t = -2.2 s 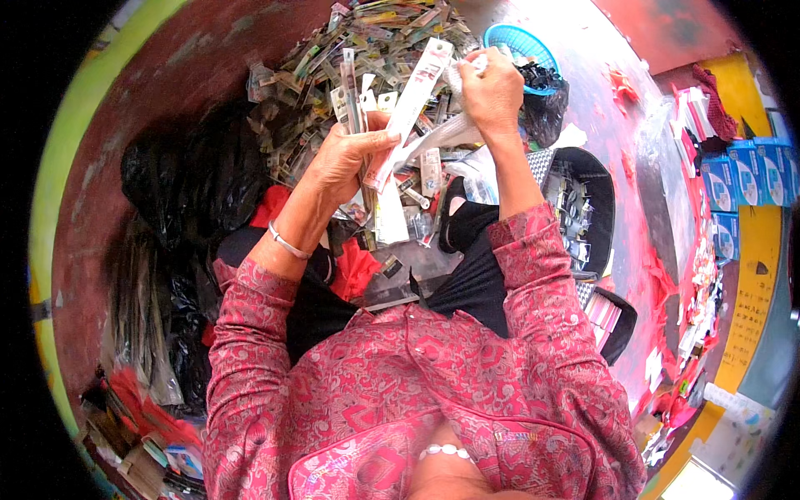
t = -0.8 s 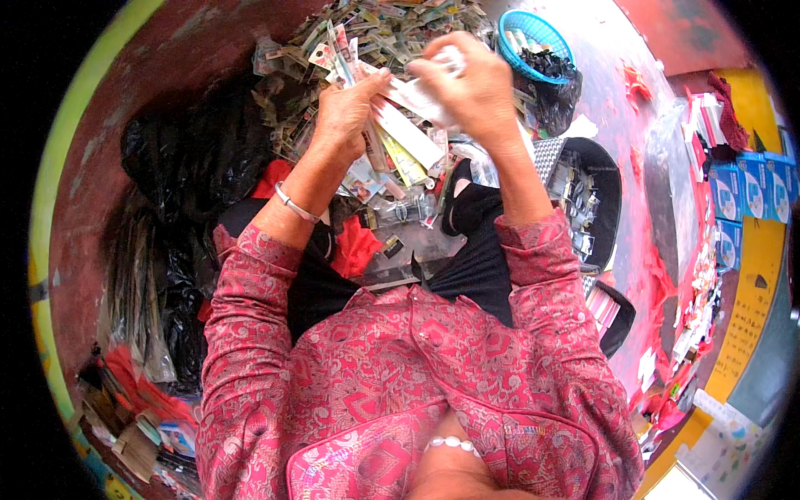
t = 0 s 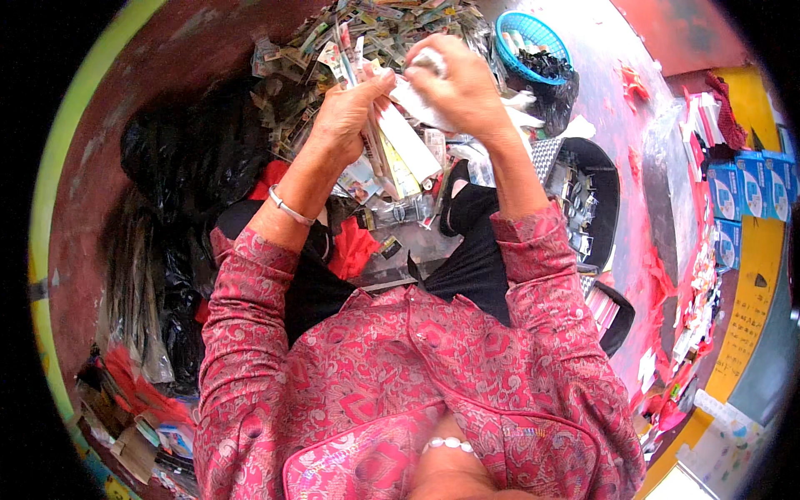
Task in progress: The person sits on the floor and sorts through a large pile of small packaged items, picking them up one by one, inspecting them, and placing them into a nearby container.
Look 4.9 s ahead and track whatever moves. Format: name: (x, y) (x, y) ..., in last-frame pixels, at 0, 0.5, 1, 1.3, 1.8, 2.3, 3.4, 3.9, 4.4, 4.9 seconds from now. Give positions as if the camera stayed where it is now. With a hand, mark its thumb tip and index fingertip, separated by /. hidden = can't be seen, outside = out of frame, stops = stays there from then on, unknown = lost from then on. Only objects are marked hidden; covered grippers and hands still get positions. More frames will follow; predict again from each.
white wiping cloth: (422, 100) (495, 118) (445, 100) (422, 112) (448, 130) (503, 116) (451, 142) (471, 130) (449, 135) (445, 138)
bunch of pen refill packets: (385, 130) (376, 127) (387, 137) (382, 143) (385, 147) (385, 134) (389, 135) (395, 139) (390, 134) (398, 140)
white and red refill packet: (402, 95) (406, 99) (415, 108) (415, 128) (419, 141) (469, 115) (413, 138) hidden hidden hidden
left hand: (387, 73)/(387, 77) (377, 63)/(382, 71) (402, 87)/(402, 94) (410, 99)/(414, 103) (417, 111)/(422, 116) (393, 108)/(415, 98) (406, 119)/(419, 107) (403, 120)/(416, 106) (398, 116)/(400, 100) (407, 128)/(419, 108)
right hand: (413, 70)/(417, 58) (484, 93)/(486, 90) (428, 95)/(429, 78) (412, 95)/(416, 80) (423, 87)/(424, 93) (480, 67)/(469, 66) (427, 100)/(429, 108) (447, 94)/(445, 98) (426, 103)/(429, 109) (422, 113)/(431, 114)

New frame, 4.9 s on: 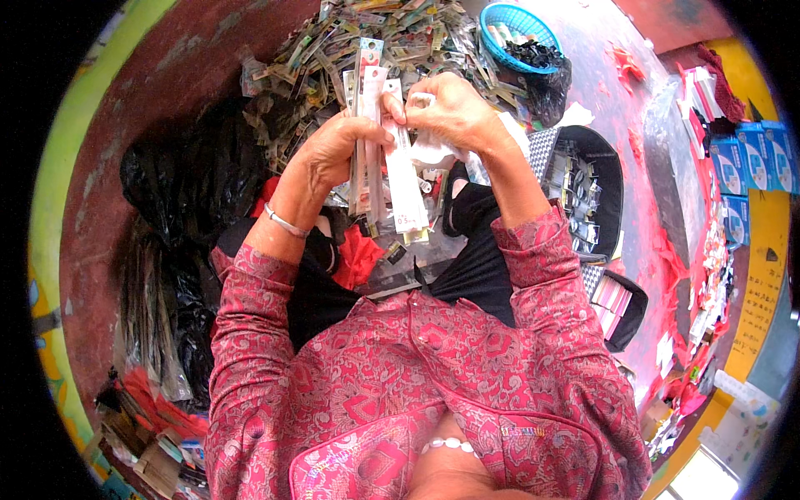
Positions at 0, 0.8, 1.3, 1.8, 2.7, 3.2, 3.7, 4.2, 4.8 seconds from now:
white wiping cloth: (430, 142) (431, 117) (456, 100) (444, 96) (458, 112) (441, 99) (478, 73) (431, 108) (442, 101)
bunch of pen refill packets: (381, 150) (381, 153) (370, 149) (359, 133) (362, 156) (369, 147) (359, 146) (362, 143) (364, 141)
white-backed refill packet: hidden (392, 140) (391, 118) (392, 113) (377, 125) (383, 118) (381, 109) (378, 130) (382, 108)
left hand: (389, 137)/(400, 116) (396, 106)/(413, 114) (393, 108)/(391, 107) (390, 111)/(393, 92) (357, 76)/(406, 101) (390, 112)/(401, 100) (379, 107)/(391, 92) (390, 119)/(400, 102) (385, 107)/(391, 90)
right hand: (403, 120)/(415, 119) (418, 77)/(413, 77) (454, 50)/(453, 48) (468, 49)/(467, 39) (438, 74)/(442, 79) (429, 64)/(435, 55) (485, 38)/(486, 35) (422, 60)/(427, 54) (428, 56)/(434, 37)

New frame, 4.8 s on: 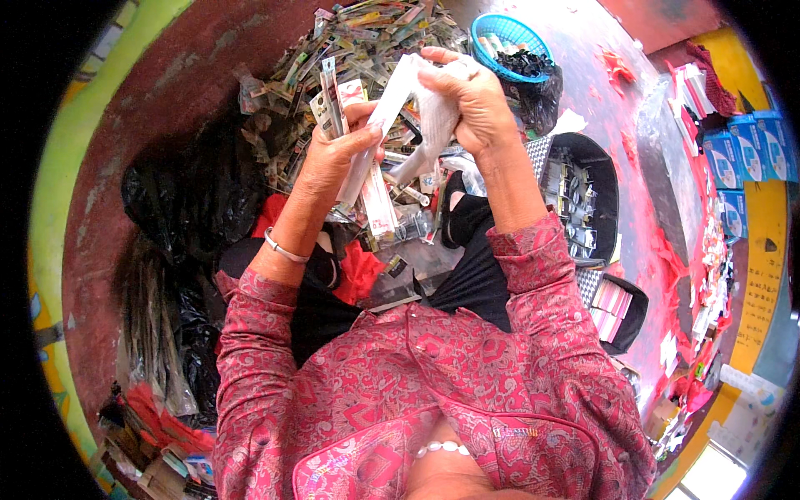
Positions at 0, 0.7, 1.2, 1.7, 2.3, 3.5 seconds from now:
white wiping cloth: (435, 119) (443, 112) (405, 132) (408, 156) (459, 167) (434, 166)
bunch of pen refill packets: (361, 160) (360, 147) (363, 158) (367, 163) (342, 141) (351, 147)
white-backed refill packet: (378, 127) (345, 120) (377, 114) (389, 157) (358, 128) (400, 94)
left hand: (380, 127)/(385, 109) (345, 108)/(346, 99) (368, 114)/(367, 119) (361, 104)/(372, 108) (316, 97)/(322, 98) (347, 112)/(363, 99)
right hand: (420, 76)/(425, 55) (434, 67)/(427, 70) (381, 103)/(387, 106) (375, 139)/(392, 142) (437, 134)/(439, 135) (416, 109)/(424, 120)

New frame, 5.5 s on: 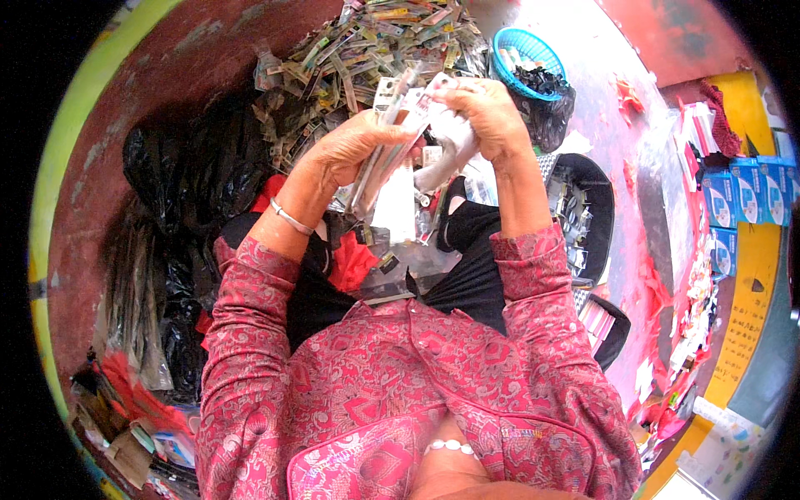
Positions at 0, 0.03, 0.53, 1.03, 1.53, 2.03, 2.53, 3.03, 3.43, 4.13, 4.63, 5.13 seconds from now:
white wiping cloth: (451, 135) (459, 134) (473, 97) (442, 116) (458, 104) (445, 114) (450, 129) (394, 105) (455, 139) (391, 119) (461, 132) (422, 152)
bunch of pen refill packets: (391, 162) (387, 162) (394, 152) (382, 144) (365, 158) (361, 156) (370, 166) (378, 156) (362, 140) (376, 154) (354, 140) (355, 143)
red-topped refill packet: (404, 137) (407, 134) (415, 116) (419, 120) (390, 119) (391, 120) (414, 132) (396, 123) (374, 104) (382, 126) (393, 114) (380, 106)
left hand: (413, 131)/(417, 130) (410, 127)/(415, 128) (408, 128)/(406, 123) (402, 130)/(407, 119) (385, 128)/(391, 115) (383, 128)/(389, 111) (396, 118)/(403, 129) (386, 106)/(392, 108) (363, 95)/(367, 100) (372, 94)/(385, 107) (365, 82)/(374, 93) (382, 105)/(382, 103)
right hand: (437, 94)/(435, 97) (443, 91)/(441, 93) (477, 65)/(486, 68) (465, 74)/(470, 65) (466, 65)/(469, 62) (438, 75)/(432, 87) (423, 87)/(421, 87) (392, 97)/(399, 87) (447, 119)/(446, 114) (386, 121)/(385, 108) (447, 96)/(444, 105) (397, 124)/(401, 127)

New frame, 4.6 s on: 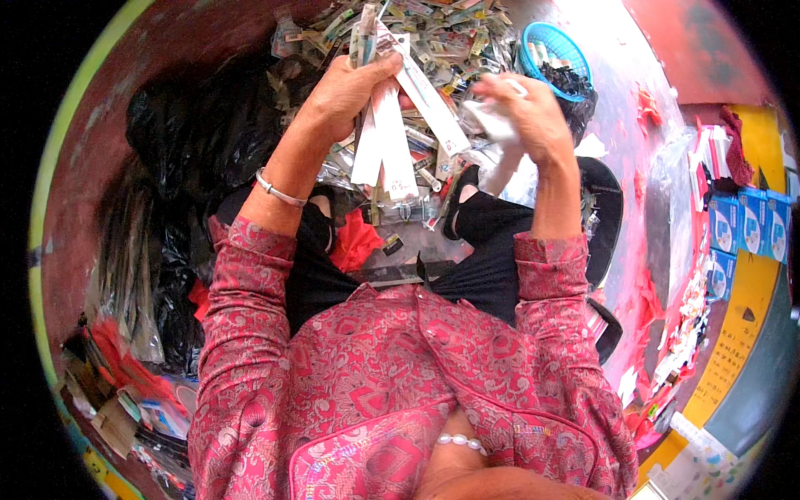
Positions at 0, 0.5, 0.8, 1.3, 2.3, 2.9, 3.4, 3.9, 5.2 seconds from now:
white wiping cloth: (495, 125) (454, 141) (442, 98) (475, 129) (464, 135) (463, 141) (472, 125) (467, 133) (474, 127)
bunch of pen refill packets: (382, 119) (383, 122) (392, 147) (389, 143) (406, 136) (411, 142) (411, 152) (417, 161) (402, 138)
red-topped refill packet: (428, 96) (415, 87) (436, 118) (432, 108) (435, 129) hidden hidden hidden hidden
white and blue refill packet: hidden hidden hidden hidden hidden hidden hidden (449, 110) (427, 138)
left hand: (402, 58)/(409, 71) (418, 85)/(417, 83) (432, 116)/(433, 112) (429, 116)/(425, 112) (424, 116)/(426, 104) (425, 112)/(445, 97) (444, 122)/(453, 117) (449, 137)/(453, 122) (440, 97)/(448, 109)
right hand: (487, 86)/(480, 95) (431, 108)/(434, 111) (432, 92)/(435, 82) (455, 83)/(453, 95) (440, 109)/(444, 115) (441, 119)/(443, 114) (455, 73)/(460, 75) (447, 91)/(447, 88) (463, 79)/(460, 76)

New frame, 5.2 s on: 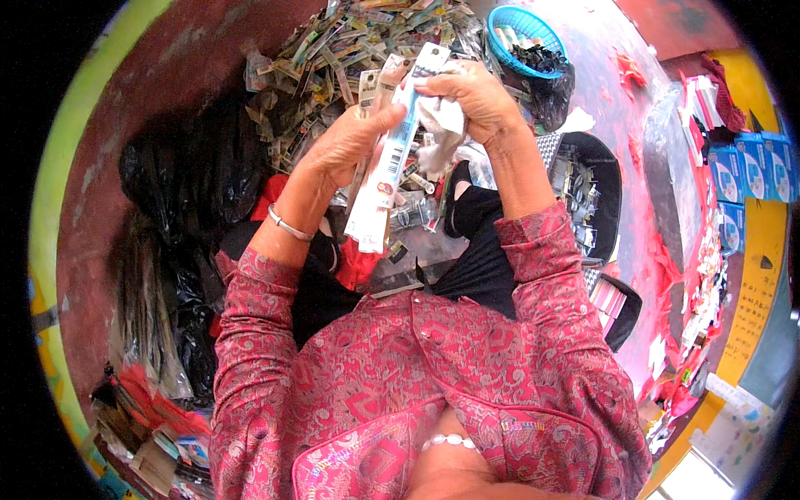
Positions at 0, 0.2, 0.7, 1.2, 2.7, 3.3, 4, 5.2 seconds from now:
white wiping cloth: (440, 127) (448, 117) (445, 111) (392, 101) (436, 103) (411, 134) (396, 116) (454, 102)
bunch of pen refill packets: (372, 152) (369, 135) (368, 134) (377, 159) (372, 141) (353, 140) (365, 154) (350, 147)
white and blue refill packet: (396, 147) (393, 148) (397, 140) (369, 147) (373, 73) (343, 77) (391, 148) hidden
left hand: (400, 106)/(412, 116) (409, 123)/(412, 107) (409, 135)/(420, 114) (379, 99)/(391, 106) (377, 93)/(384, 87) (334, 63)/(347, 74) (396, 99)/(404, 102) (362, 86)/(373, 102)
right hand: (419, 84)/(417, 80) (432, 80)/(433, 75) (455, 65)/(453, 58) (390, 89)/(391, 80) (446, 62)/(447, 55) (390, 128)/(402, 107) (395, 104)/(399, 88) (450, 65)/(454, 68)

